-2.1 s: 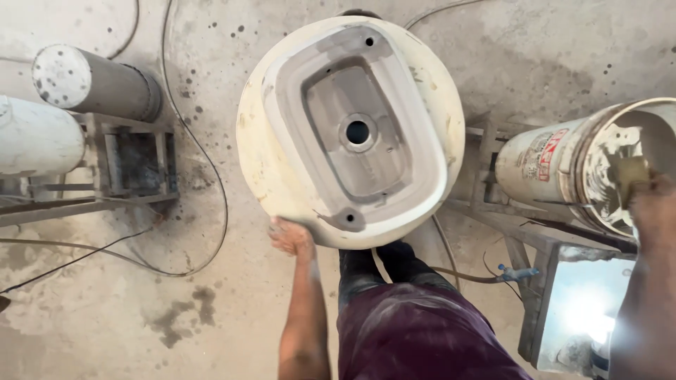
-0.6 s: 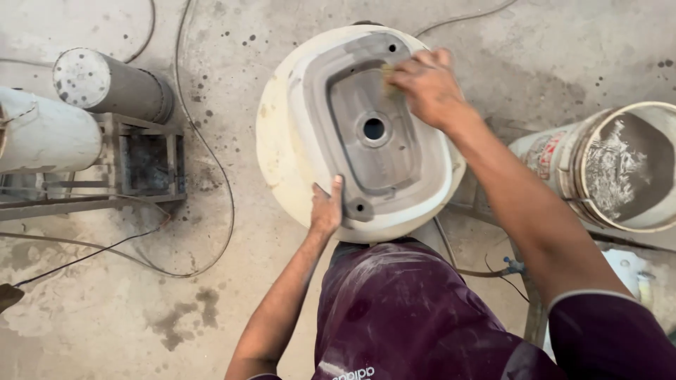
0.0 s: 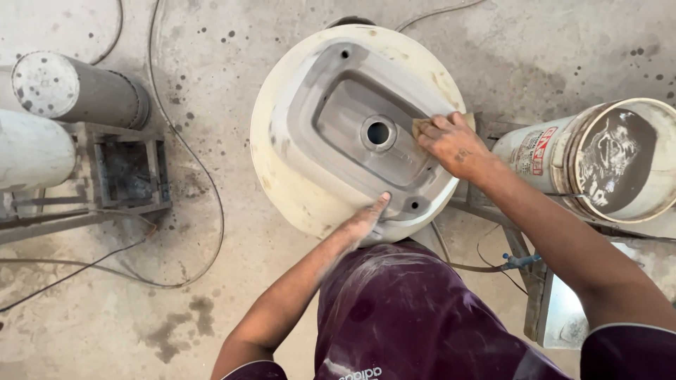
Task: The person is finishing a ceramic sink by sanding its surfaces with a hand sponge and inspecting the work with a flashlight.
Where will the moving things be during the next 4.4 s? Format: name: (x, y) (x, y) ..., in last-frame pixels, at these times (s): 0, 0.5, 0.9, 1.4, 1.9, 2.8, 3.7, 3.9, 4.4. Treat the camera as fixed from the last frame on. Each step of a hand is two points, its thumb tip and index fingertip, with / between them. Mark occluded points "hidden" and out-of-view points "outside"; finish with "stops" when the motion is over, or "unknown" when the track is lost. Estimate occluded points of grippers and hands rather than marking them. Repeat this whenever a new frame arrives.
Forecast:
grey ceramic sink: (375, 133) (379, 129) (382, 128) (375, 129) (368, 131) (348, 134) (358, 127) (357, 125) (351, 124)
yellow-brown sponge: (425, 128) (437, 125) (425, 116) (414, 156) (416, 160) hidden (619, 184) (540, 151) (336, 113)
round cream turntable: (358, 135) (362, 136) (369, 134) (366, 131) (359, 132) (352, 134) (347, 123) stops
left hand: (388, 193)/(381, 208) (398, 164)/(393, 174) (331, 135)/(286, 130) (367, 199)/(338, 218) (330, 220)/(320, 232) (325, 226)/(322, 241) (293, 140)/(247, 142) (296, 146)/(252, 152) (297, 150)/(254, 152)
right hand: (434, 144)/(420, 136) (448, 134)/(434, 125) (428, 130)/(425, 114) (421, 169)/(410, 154) (426, 167)/(419, 152) (581, 179)/(587, 177) (614, 171)/(619, 166) (543, 141)/(544, 128) (344, 114)/(339, 106)

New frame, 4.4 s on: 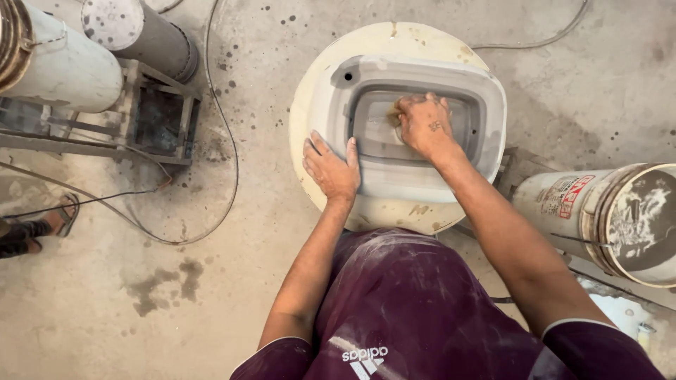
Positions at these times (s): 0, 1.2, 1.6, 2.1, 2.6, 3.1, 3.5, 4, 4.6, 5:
grey ceramic sink: (410, 127) (414, 126) (413, 128) (411, 128) (417, 131) (427, 108) (430, 105) (427, 101) (438, 101) (445, 103)
yellow-brown sponge: (397, 113) (421, 115) (427, 160) (457, 120) (599, 216) (591, 229) (599, 232) (558, 198) (494, 145) (463, 195)
left hand: (352, 140)/(310, 133) (356, 141)/(314, 128) (355, 141)/(313, 127) (354, 140)/(313, 126) (359, 131)/(319, 109) (488, 81)/(475, 60) (487, 89)/(477, 67) (479, 82)/(466, 63) (491, 78)/(480, 60) (505, 75)/(483, 61)
right hand: (405, 116)/(401, 107) (430, 124)/(417, 117) (432, 142)/(433, 134) (425, 140)/(413, 135) (635, 211)/(612, 193) (585, 218)/(601, 218) (593, 234)/(611, 229) unknown

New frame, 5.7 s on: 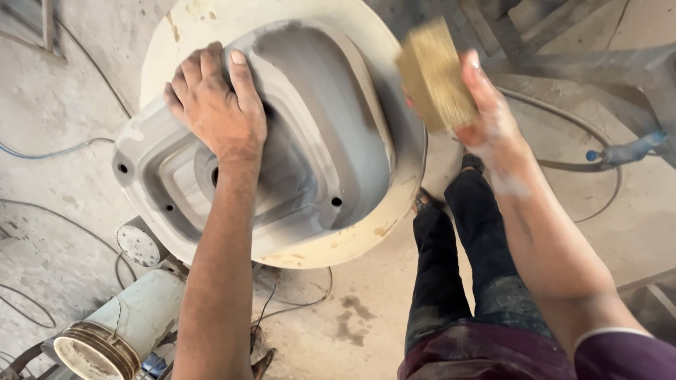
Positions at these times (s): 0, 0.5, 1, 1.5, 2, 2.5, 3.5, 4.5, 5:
grey ceramic sink: (251, 146) (253, 143) (264, 133) (265, 134) (267, 135) (260, 141) (272, 137) (285, 162) (285, 161)
yellow-brown sponge: (436, 77) (341, 54) (390, 246) (326, 7) (413, 213) (462, 109) (380, 208) hidden hidden
round cream turntable: (283, 125) (283, 125) (283, 125) (283, 125) (283, 125) (283, 125) (283, 125) (308, 134) (318, 131)
left hand: (237, 56)/(215, 44) (233, 54)/(214, 43) (227, 47)/(213, 37) (231, 52)/(216, 43) (226, 47)/(209, 40) (233, 54)/(212, 45) (219, 47)/(206, 42) (273, 85)/(237, 37) (253, 72)/(209, 40)
right hand: (452, 66)/(425, 56) (367, 68)/(346, 51) (415, 232)/(399, 228) (343, 9)/(350, 6) (435, 199)/(427, 190) (474, 94)/(448, 84) (406, 219)/(389, 220) unknown

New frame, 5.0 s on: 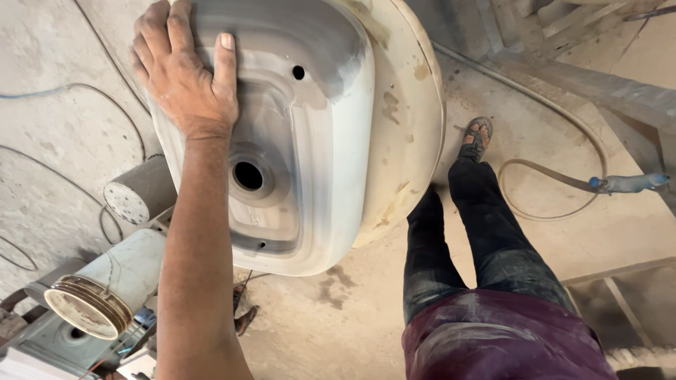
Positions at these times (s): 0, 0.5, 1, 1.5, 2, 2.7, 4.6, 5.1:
grey ceramic sink: (262, 137) (273, 138) (279, 122) (266, 131) (258, 136) (272, 118) (262, 102) (251, 116)
yellow-brown sponge: hidden hidden (398, 238) (446, 208) (366, 7) (389, 248) hidden hidden
round cream turntable: (298, 110) (317, 89) (317, 89) (317, 89) (317, 89) (317, 89) (295, 79) (281, 92)
left hand: (233, 40)/outside (189, 16)/outside (154, 2)/outside outside outside outside (165, 38)/(100, 25) (319, 55)/(271, 16)

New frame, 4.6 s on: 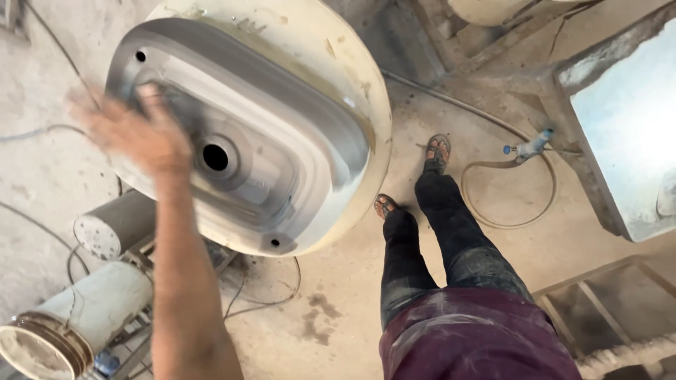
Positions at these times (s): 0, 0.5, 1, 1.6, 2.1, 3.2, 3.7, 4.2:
grey ceramic sink: (235, 139) (223, 149) (228, 152) (231, 147) (238, 140) (242, 137) (249, 132) (249, 128)
yellow-brown sponge: hidden hidden hidden (336, 104) (358, 257) (349, 86) (374, 237) (328, 31)
round cream turntable: (262, 118) (250, 129) (258, 133) (274, 123) stops
left hand: (149, 90)/(93, 83) (278, 97)/(238, 69) (266, 82)/(227, 66) (246, 55)/(196, 41) (243, 51)/(195, 40) (232, 46)/(193, 40) (231, 40)/(188, 32) (224, 42)/(190, 42)

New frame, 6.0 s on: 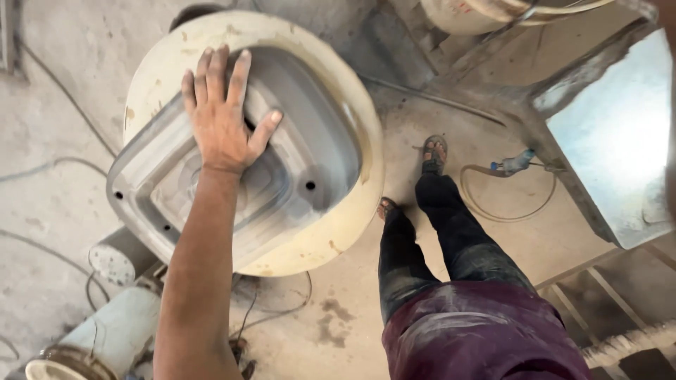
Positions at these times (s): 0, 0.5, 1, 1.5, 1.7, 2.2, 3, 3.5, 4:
grey ceramic sink: (232, 160) (246, 165) (256, 171) (268, 168) (273, 160) (265, 157) (262, 163) (266, 152) (255, 161)
yellow-brown sponge: hidden hidden hidden hidden (364, 180) (396, 271) (387, 248) (381, 235) (347, 58)
round cream turntable: (254, 144) (260, 156) (272, 157) (300, 130) stops
left hand: (280, 110)/(241, 54) (272, 104)/(223, 54) (264, 90)/(207, 51) (220, 69)/(163, 69) (197, 68)/(137, 73) (186, 60)/(135, 63) (197, 60)/(142, 56) (177, 56)/(137, 54) (195, 61)/(153, 51)

